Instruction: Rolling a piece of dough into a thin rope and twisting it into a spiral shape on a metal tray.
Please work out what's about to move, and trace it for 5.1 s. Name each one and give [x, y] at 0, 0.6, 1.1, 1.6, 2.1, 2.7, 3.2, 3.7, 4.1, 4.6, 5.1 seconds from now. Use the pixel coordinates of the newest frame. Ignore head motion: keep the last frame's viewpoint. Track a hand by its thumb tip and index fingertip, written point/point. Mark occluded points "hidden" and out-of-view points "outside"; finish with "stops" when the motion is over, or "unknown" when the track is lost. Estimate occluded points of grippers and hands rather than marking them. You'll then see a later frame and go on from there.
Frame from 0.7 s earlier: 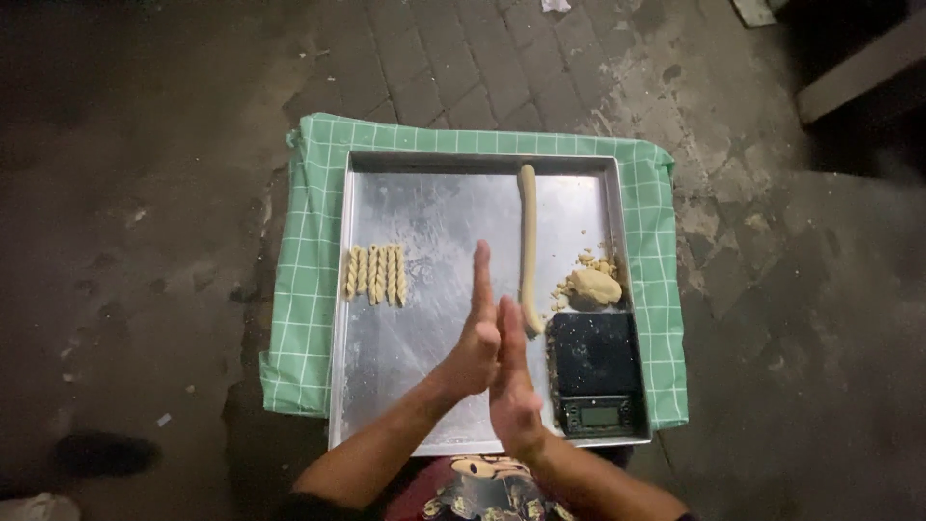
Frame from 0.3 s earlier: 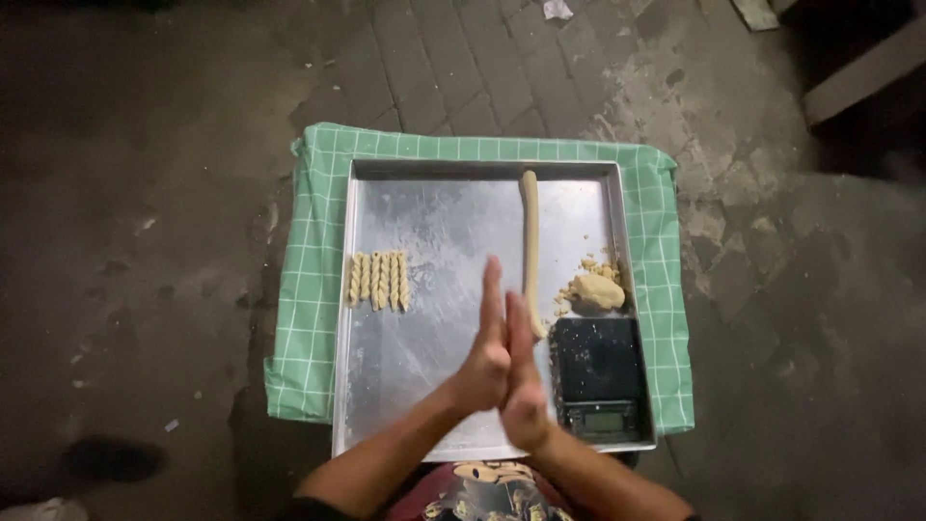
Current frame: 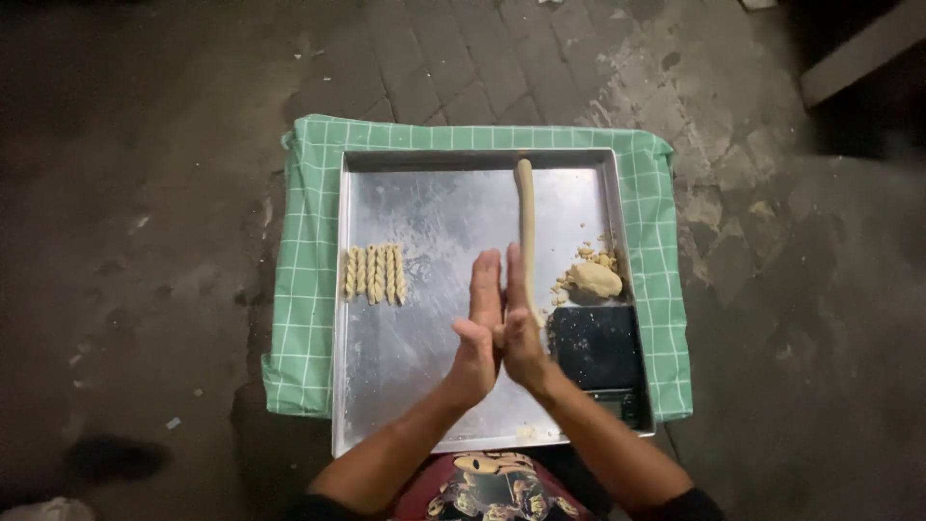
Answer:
small pale dough ball: [499, 336] [509, 349] hidden hidden hidden [477, 330] [487, 335] [487, 345] [493, 328] stops
left hand: [462, 325]/[484, 257] [504, 328]/[503, 276] [472, 313]/[485, 264] [491, 372]/[489, 276] [484, 338]/[487, 258] [435, 282]/[481, 263] [453, 293]/[504, 282] [448, 295]/[500, 295] [491, 333]/[498, 324] [489, 335]/[491, 320] [486, 325]/[491, 320]
right hand: [530, 313]/[515, 251] [566, 329]/[539, 255] [506, 373]/[500, 281] [524, 336]/[524, 248] [533, 364]/[500, 283] [540, 330]/[526, 265] [495, 335]/[497, 326] [491, 353]/[490, 336] [502, 340]/[505, 328] [495, 334]/[502, 327] [500, 330]/[501, 330]

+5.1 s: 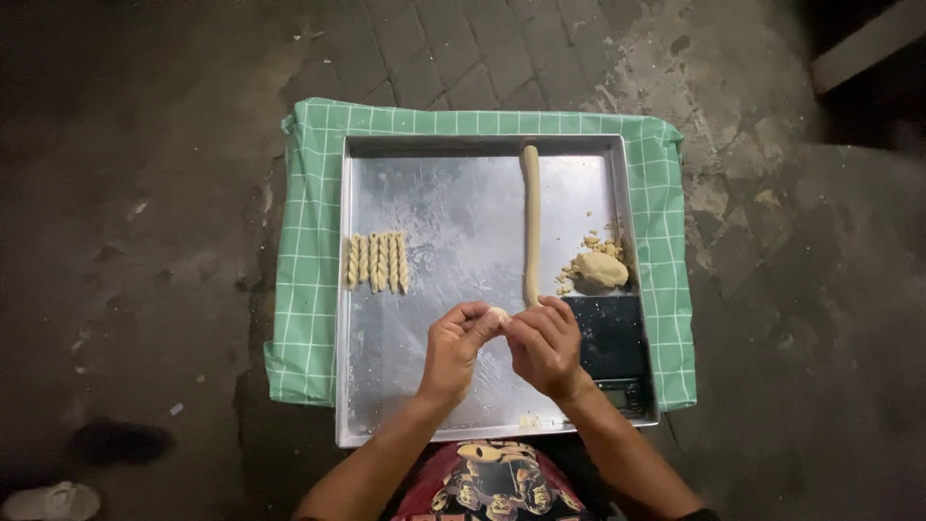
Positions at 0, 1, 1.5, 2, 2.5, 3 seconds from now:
small pale dough ball: [499, 314] [518, 329] hidden hidden hidden hidden
left hand: [491, 317]/[496, 311] [511, 338]/[515, 308] [474, 335]/[484, 265] [525, 344]/[489, 256] [527, 382]/[512, 284] [516, 315]/[488, 249]
right hand: [505, 321]/[507, 322] [536, 278]/[515, 252] [511, 329]/[501, 254] [557, 347]/[514, 272] [560, 307]/[523, 259] [534, 316]/[479, 309]

